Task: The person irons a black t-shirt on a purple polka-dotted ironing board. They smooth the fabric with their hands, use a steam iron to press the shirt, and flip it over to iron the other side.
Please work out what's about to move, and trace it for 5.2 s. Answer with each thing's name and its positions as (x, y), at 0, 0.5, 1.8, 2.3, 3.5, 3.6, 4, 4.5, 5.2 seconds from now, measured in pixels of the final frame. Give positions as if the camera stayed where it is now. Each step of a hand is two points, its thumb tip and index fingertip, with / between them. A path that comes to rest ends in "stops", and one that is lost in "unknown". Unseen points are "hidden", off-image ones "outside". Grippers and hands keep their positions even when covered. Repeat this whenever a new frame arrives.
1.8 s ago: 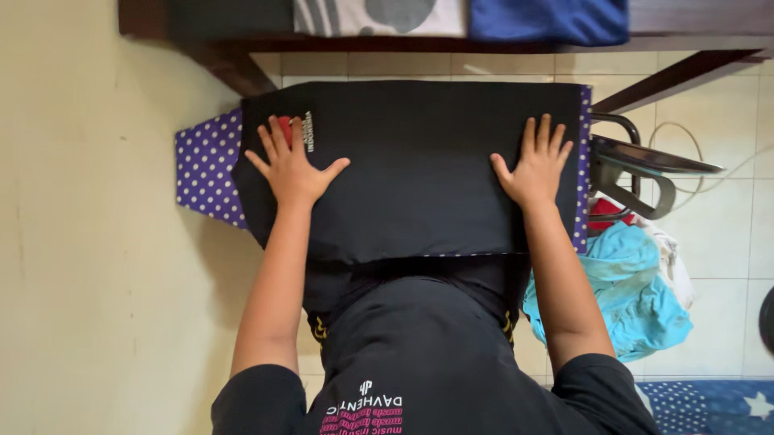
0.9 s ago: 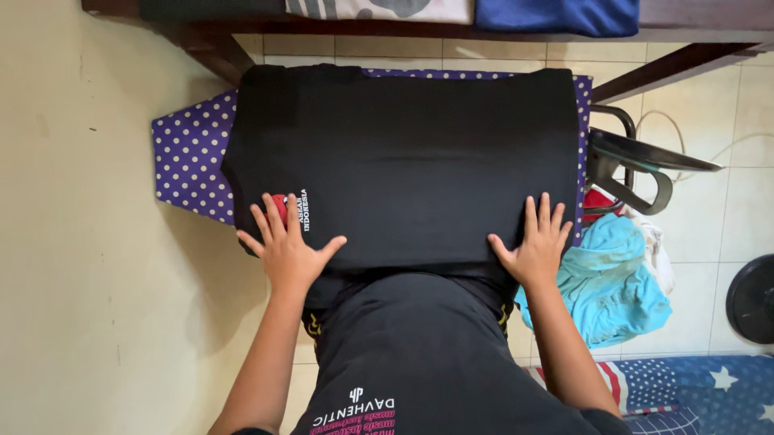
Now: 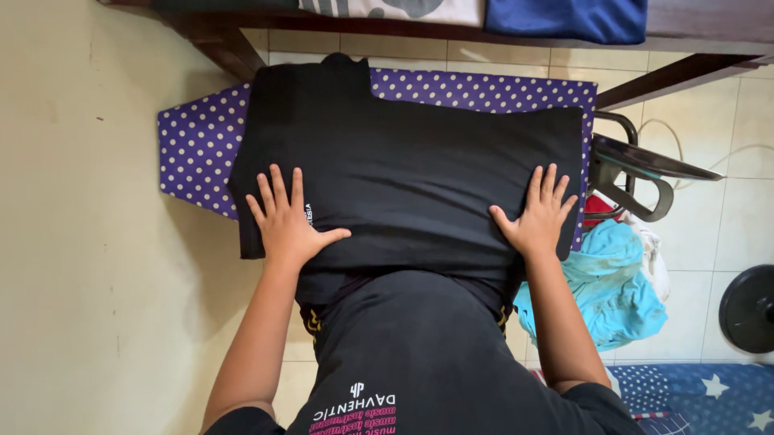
black t-shirt with red logo: (405, 187) (406, 189) (413, 159) (412, 165) (400, 176) stops
left hand: (349, 236)/(294, 167) (349, 247)/(292, 176) (369, 86)/(365, 66) (381, 91)/(367, 59) (290, 113)/(256, 83) (317, 115)/(288, 82) (284, 135)/(261, 96) (332, 178)/(305, 141) (255, 166)/(237, 143)
right hand: (491, 208)/(541, 167) (497, 195)/(544, 163) (513, 107)/(553, 75) (508, 110)/(550, 77) (352, 131)/(354, 80) (332, 133)/(332, 82) (329, 137)/(327, 85) (329, 139)/(328, 88) (292, 281)/(261, 249)

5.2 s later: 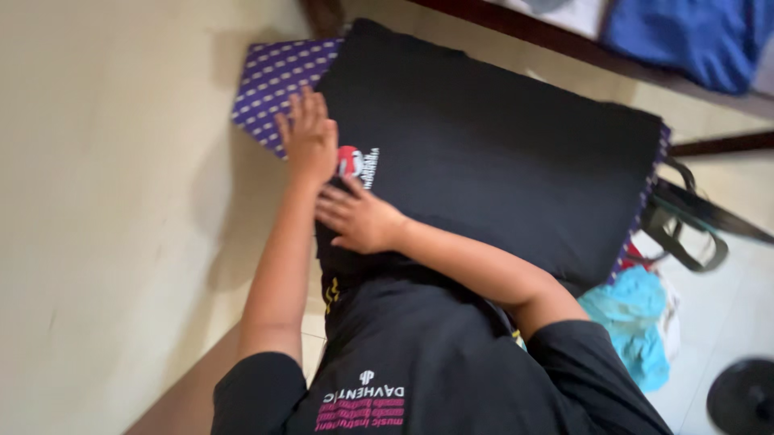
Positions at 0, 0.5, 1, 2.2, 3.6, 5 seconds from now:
corded clothes iron: (697, 222) (697, 222) (697, 222) (697, 222) (671, 214) (365, 164)
left hand: (329, 118)/(316, 91) (447, 159)/(449, 122) (454, 190)/(449, 129) (494, 143)/(496, 101) (528, 243)/(558, 202) (346, 170)/(290, 153)
right hand: (334, 240)/(315, 200) (401, 188)/(412, 146) (566, 238)/(611, 216) (495, 149)/(518, 109) (645, 219)/(638, 221) (362, 144)/(379, 133)

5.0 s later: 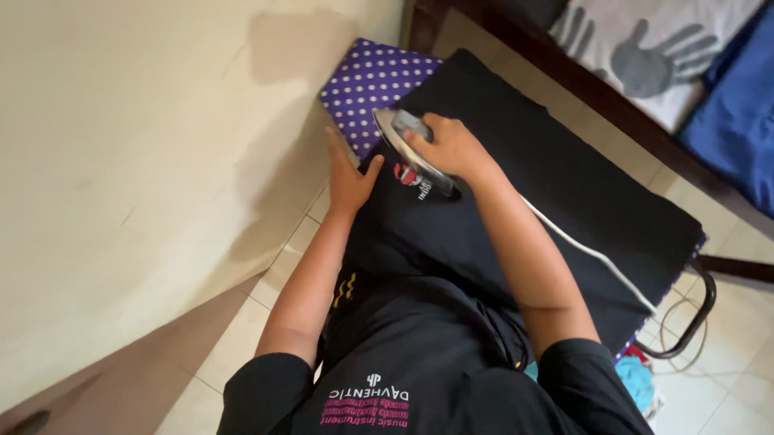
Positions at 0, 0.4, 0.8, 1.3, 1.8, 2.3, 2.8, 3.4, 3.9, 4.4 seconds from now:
black t-shirt with red logo: (514, 211) (509, 187) (510, 177) (509, 178) (510, 175) (513, 175) stops
corded clothes iron: (415, 150) (402, 138) (410, 116) (405, 128) (406, 121) (416, 114) (401, 126) (403, 144) (396, 153) (381, 167)
left hand: (379, 157)/(330, 129) (371, 149)/(374, 143) (373, 148)/(376, 143) (370, 146)/(374, 143) (368, 149)/(372, 142) (371, 149)/(375, 144) (371, 145)/(375, 149) (365, 144)/(363, 165) (341, 142)/(359, 159) (312, 154)/(361, 151)
right hand: (408, 134)/(423, 128) (405, 113)/(415, 118) (411, 88)/(422, 103) (410, 103)/(418, 105) (406, 96)/(417, 111) (412, 79)/(427, 94) (404, 96)/(414, 99) (402, 114)/(413, 120) (391, 135)/(402, 138) (370, 145)/(385, 147)

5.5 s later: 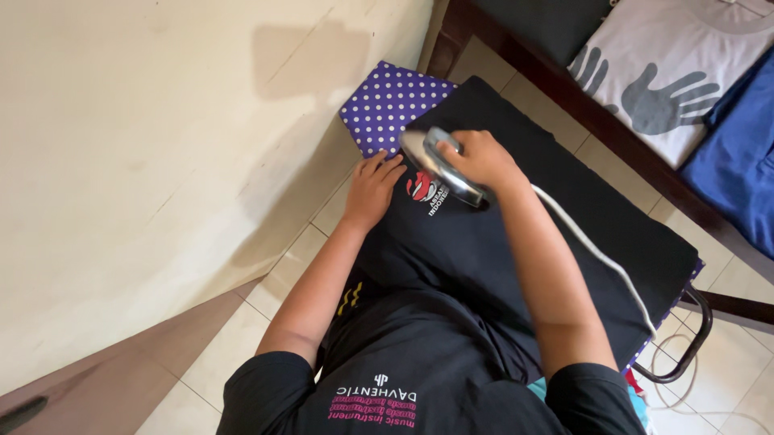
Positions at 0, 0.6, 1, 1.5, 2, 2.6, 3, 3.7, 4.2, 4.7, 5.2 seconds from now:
corded clothes iron: (443, 166) (454, 160) (456, 156) (486, 135) (486, 132) (461, 146) (457, 141) (495, 124) (507, 136) (481, 153) (466, 152)
left hand: (393, 180)/(403, 165) (413, 135)/(404, 127) (408, 135)/(407, 120) (412, 140)/(415, 120) (412, 138)/(413, 120) (408, 141)/(407, 115) (404, 141)/(405, 103) (405, 143)/(425, 120) (406, 143)/(425, 119) (404, 142)/(423, 120) (404, 142)/(410, 114)
right hand: (443, 141)/(452, 146) (461, 140)/(468, 143) (464, 126)/(470, 130) (490, 107)/(501, 113) (496, 91)/(502, 107) (467, 121)/(479, 128) (458, 117)/(469, 123) (496, 97)/(506, 103) (518, 99)/(525, 112) (493, 116)/(498, 137) (470, 125)/(476, 136)

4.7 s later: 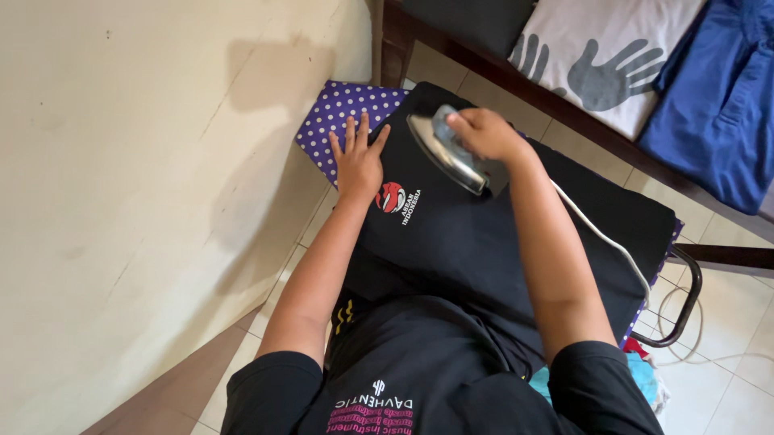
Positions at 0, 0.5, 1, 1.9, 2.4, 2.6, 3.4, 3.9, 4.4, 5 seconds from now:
corded clothes iron: (449, 150) (434, 151) (419, 163) (394, 216) (405, 209) (405, 231) (439, 226) (445, 184) (435, 159) (436, 137)
left hand: (372, 151)/(387, 126) (372, 151)/(372, 123) (370, 146)/(375, 135) (368, 143)/(373, 134) (369, 142)/(373, 133) (369, 141)/(373, 132) (408, 146)/(410, 136) (405, 161)/(405, 126) (401, 153)/(381, 112) (427, 162)/(399, 117)
right hand: (453, 112)/(462, 131) (431, 125)/(441, 133) (419, 139)/(431, 150) (385, 198)/(393, 199) (393, 199)/(408, 201) (388, 235)/(402, 232) (428, 229)/(436, 222) (440, 176)/(453, 178) (434, 136)/(447, 144) (433, 102)/(450, 106)

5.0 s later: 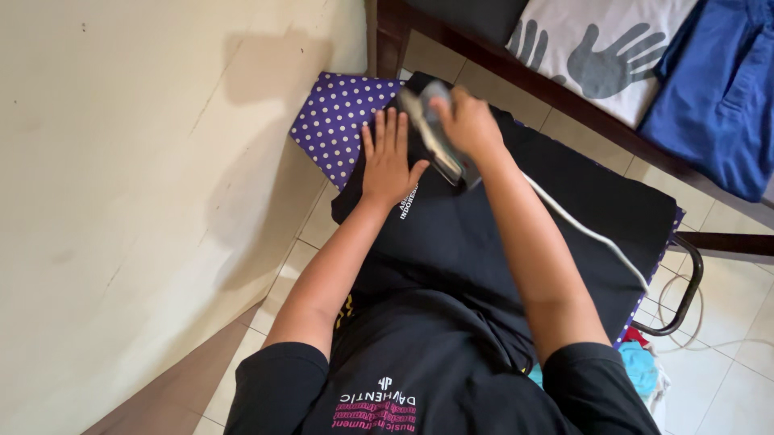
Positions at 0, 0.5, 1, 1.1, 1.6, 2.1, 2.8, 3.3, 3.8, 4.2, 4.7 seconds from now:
corded clothes iron: (437, 134) (449, 134) (502, 145) (499, 156) (514, 156) (480, 152) (464, 133) (502, 150) (507, 158) (492, 151) (468, 184)
left hand: (428, 160)/(398, 115) (432, 160)/(408, 114) (432, 161)/(411, 119) (433, 162)/(412, 118) (439, 159)/(425, 121) (449, 167)/(436, 122) (453, 168)/(434, 118) (450, 169)/(441, 124) (448, 167)/(440, 123) (444, 155)/(436, 126) (429, 151)/(440, 131)
right hand: (432, 98)/(450, 101) (452, 101)/(465, 108) (505, 111)/(518, 126) (508, 130)/(521, 140) (521, 124)/(534, 139) (487, 123)/(496, 127) (466, 94)/(476, 103) (510, 116)/(521, 133) (516, 122)/(524, 140) (497, 131)/(509, 142) (464, 172)/(470, 169)

